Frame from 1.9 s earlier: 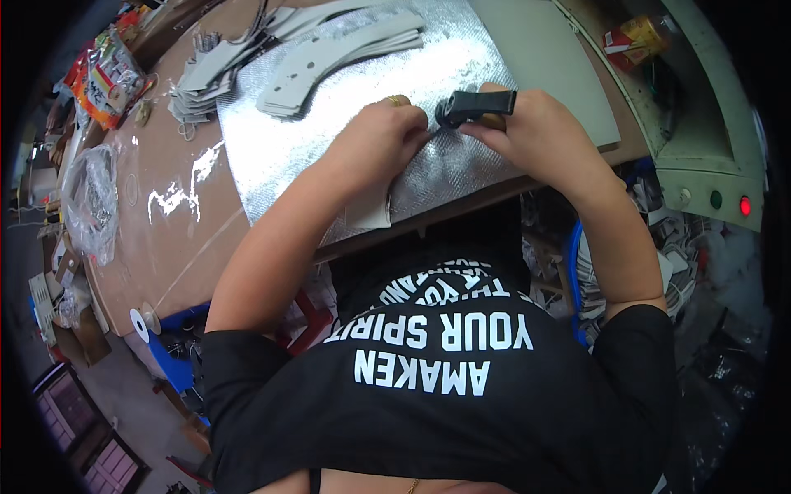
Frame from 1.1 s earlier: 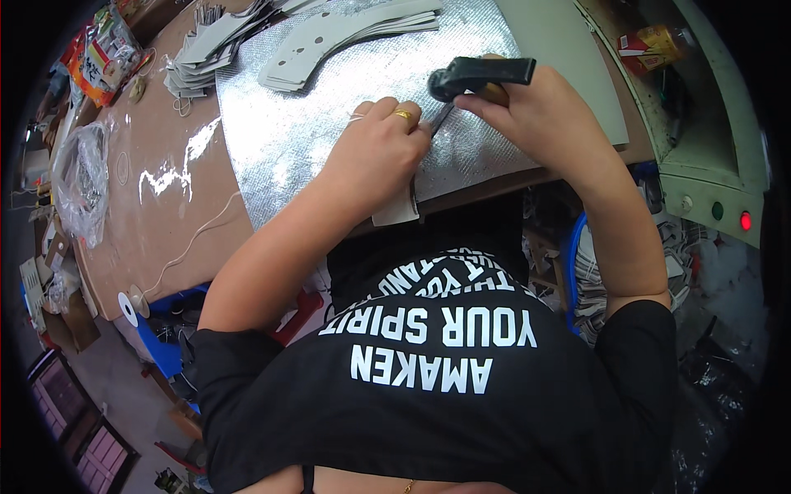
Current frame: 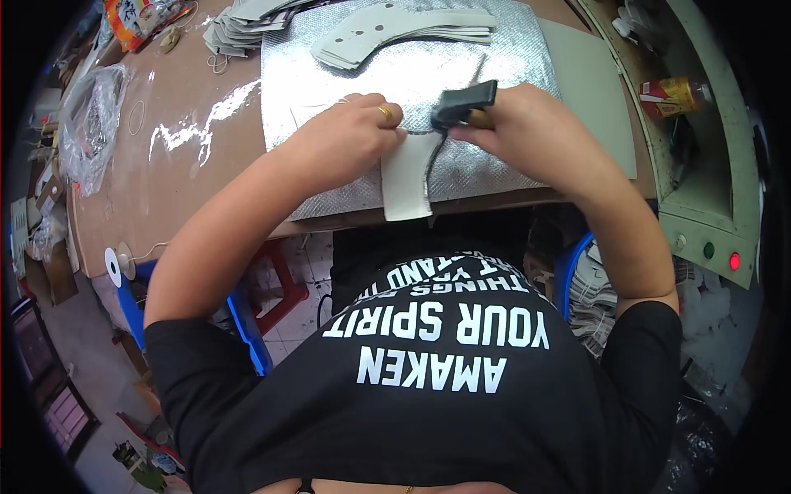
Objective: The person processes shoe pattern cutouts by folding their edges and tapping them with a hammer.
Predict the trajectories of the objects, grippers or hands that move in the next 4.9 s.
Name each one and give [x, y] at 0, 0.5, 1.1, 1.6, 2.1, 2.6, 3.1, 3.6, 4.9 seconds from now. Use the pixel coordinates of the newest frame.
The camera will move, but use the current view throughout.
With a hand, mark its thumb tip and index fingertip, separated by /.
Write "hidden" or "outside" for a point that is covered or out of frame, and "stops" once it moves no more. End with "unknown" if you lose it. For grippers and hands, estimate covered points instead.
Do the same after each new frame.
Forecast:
hammer with black head and wooden handle: [471, 107] [442, 95] [562, 114] [559, 111] [561, 115] [508, 69] [529, 66] [512, 59] [559, 62]
gray curved shoe cutout: [409, 167] [401, 154] [270, 10] [279, 15] stops
gray curved shoe cutout with holes: [377, 25] [377, 25] [377, 25] [437, 19] [439, 66] [395, 71] [394, 71] [392, 73] [385, 73]
thin white string: [294, 119] [213, 210] [142, 151] [183, 184] [223, 191] [222, 187] [224, 169] [222, 171] [224, 153]
left hand: [384, 145]/[401, 130] [403, 181]/[371, 160] [239, 16]/[210, 19] [422, 38]/[417, 9] [458, 89]/[452, 42] [473, 112]/[474, 32] [471, 78]/[483, 46] [465, 73]/[483, 46] [492, 69]/[487, 61]
right hand: [454, 137]/[472, 124] [428, 121]/[440, 112] [538, 113]/[543, 122] [537, 115]/[538, 117] [536, 116]/[538, 119] [463, 79]/[482, 63] [494, 80]/[504, 61] [473, 70]/[489, 56] [544, 74]/[556, 72]

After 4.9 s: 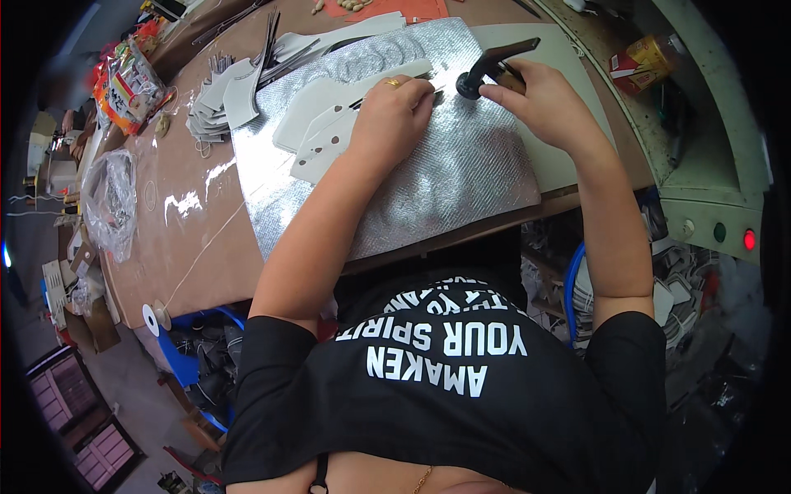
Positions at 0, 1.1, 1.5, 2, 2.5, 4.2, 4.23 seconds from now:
hammer with black head and wooden handle: [499, 72] [478, 120] [497, 123] [466, 118] [478, 119] [441, 151] [442, 142]
gray curved shoe cutout with holes: [334, 136] [342, 189] [346, 190] [341, 184] [325, 185] [384, 161] [380, 157]
thin white string: [216, 235] [246, 258] [247, 252] [242, 255] [236, 262] [223, 260] [222, 260]
left hand: [433, 102]/[428, 94] [438, 148]/[433, 141] [442, 152]/[443, 143] [437, 160]/[440, 143] [419, 159]/[421, 149] [384, 180]/[383, 174] [382, 179]/[380, 174]
right hand: [483, 91]/[503, 82] [494, 129]/[485, 124] [505, 133]/[498, 130] [487, 121]/[478, 116] [494, 126]/[487, 128] [440, 146]/[437, 144] [444, 143]/[439, 140]

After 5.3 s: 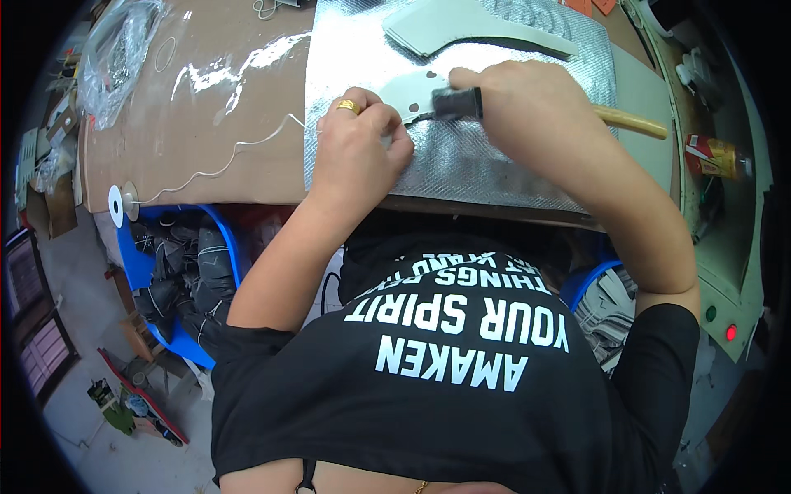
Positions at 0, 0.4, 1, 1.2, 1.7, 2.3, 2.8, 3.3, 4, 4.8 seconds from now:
hammer with black head and wooden handle: [467, 104] [433, 90] [415, 121] [407, 120] [390, 153] [394, 133] [394, 132] [447, 115] [571, 97] [561, 105]
gray curved shoe cutout with holes: [412, 96] [380, 111] [368, 123] [365, 125] [367, 130] [363, 141] [366, 138] [404, 128] [528, 121] [458, 176]
thin white string: [236, 148] [225, 170] [220, 177] [218, 185] [215, 194] [209, 192] [200, 198] [225, 168] [252, 151] [241, 140]
left hand: [399, 134]/[396, 129] [377, 148]/[375, 143] [377, 178]/[374, 167] [379, 193]/[367, 173] [384, 197]/[347, 167] [351, 184]/[344, 167] [324, 164]/[321, 157] [382, 153]/[389, 145] [497, 144]/[509, 125] [506, 119]/[514, 110]
right hand: [482, 106]/[471, 93] [451, 103]/[440, 90] [431, 113]/[423, 107] [426, 123]/[417, 113] [414, 149]/[406, 136] [393, 164]/[407, 140] [406, 154]/[408, 127] [470, 139]/[489, 122] [570, 119]/[581, 113] [577, 127]/[580, 115]

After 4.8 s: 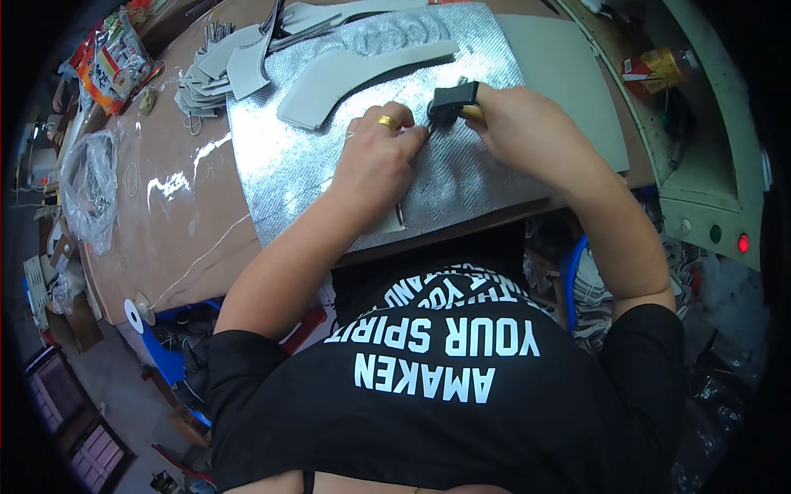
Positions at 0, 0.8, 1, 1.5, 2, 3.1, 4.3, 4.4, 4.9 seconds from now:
hammer with black head and wooden handle: [461, 106] [452, 125] [438, 134] [403, 128] [528, 115] [531, 122] [535, 94] [536, 93] [530, 90]
gray curved shoe cutout with holes: [391, 216] [396, 192] [392, 196] [378, 195] [383, 179] [247, 55] [227, 69] stops
thin white string: [208, 249] [203, 245] [210, 255] [212, 268] [200, 280] [189, 285] outside outside outside
left hand: [417, 145]/[421, 132] [385, 159]/[401, 146] [374, 166]/[392, 155] [348, 179]/[355, 164] [361, 190]/[341, 181] [223, 76]/[192, 79] outside outside outside
right hand: [484, 120]/[485, 106] [477, 136]/[476, 128] [471, 142]/[469, 132] [434, 151]/[431, 140] [499, 128]/[510, 125] [504, 132]/[510, 131] [513, 96]/[522, 107] [514, 95]/[523, 107] [508, 96]/[513, 102]

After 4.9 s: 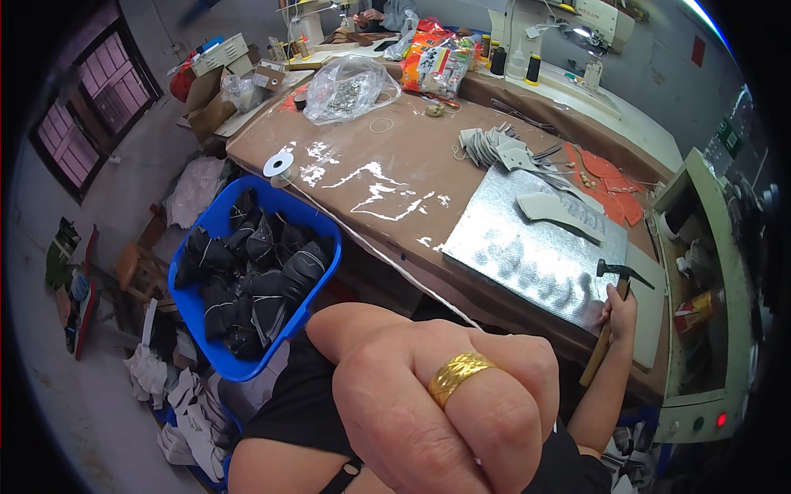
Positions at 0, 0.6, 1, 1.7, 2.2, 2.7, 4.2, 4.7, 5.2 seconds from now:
hammer with black head and wooden handle: [622, 288] [622, 290] [622, 290] [620, 299] [621, 295] [617, 300] [612, 294] [617, 299] [621, 253]
thin white string: [383, 256] [397, 258] [320, 215] [399, 199] [416, 164] [381, 167] [428, 196] [418, 186] [436, 180]
left hand: outside outside [436, 254]/[456, 259] [398, 107]/[414, 101] [384, 151]/[382, 157] [392, 172]/[399, 176] [555, 190]/[560, 190] [592, 240]/[604, 221] [591, 246]/[603, 218]
right hand: [609, 285]/[609, 292] [611, 285]/[609, 294] [610, 288]/[610, 295] [607, 296]/[608, 303] [611, 294]/[610, 305] [605, 298]/[606, 304] [599, 291]/[602, 293] [604, 294]/[605, 297] [615, 261]/[623, 258]

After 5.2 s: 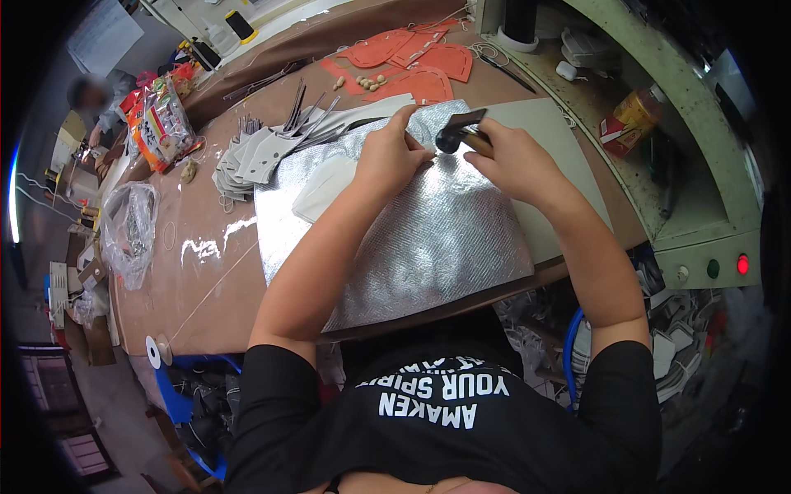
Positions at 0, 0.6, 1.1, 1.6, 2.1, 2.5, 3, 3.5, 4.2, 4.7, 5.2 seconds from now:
hammer with black head and wooden handle: [472, 138] [457, 141] [502, 172] [503, 213] [496, 222] [479, 228] [499, 219] [466, 228] [521, 212] [486, 218] [452, 233]
gray curved shoe cutout: [336, 179] [334, 187] [275, 164] [353, 277] [352, 291] [351, 290] [351, 292] [348, 291] [374, 265] [360, 267] [337, 280]
thin white string: [213, 291] [225, 289] [192, 341] [234, 330] [247, 339] [252, 341] [261, 343] [255, 343] [250, 329] [253, 323] [241, 330]
left hand: [428, 158]/[417, 112] [417, 165]/[414, 156] [260, 121]/[258, 104] [443, 264]/[439, 258] [445, 252]/[441, 247] [441, 254]/[436, 247] [439, 261]/[444, 248] [434, 268]/[443, 254] [459, 248]/[460, 242] [441, 249]/[441, 241] [414, 263]/[413, 258]
right hand: [470, 159]/[480, 141] [462, 161]/[473, 148] [492, 193]/[501, 171] [502, 231]/[500, 218] [502, 233]/[500, 227] [493, 225]/[488, 225] [506, 229]/[506, 230] [482, 230]/[477, 225] [531, 221]/[527, 221] [503, 220]/[495, 217] [471, 234]/[469, 232]

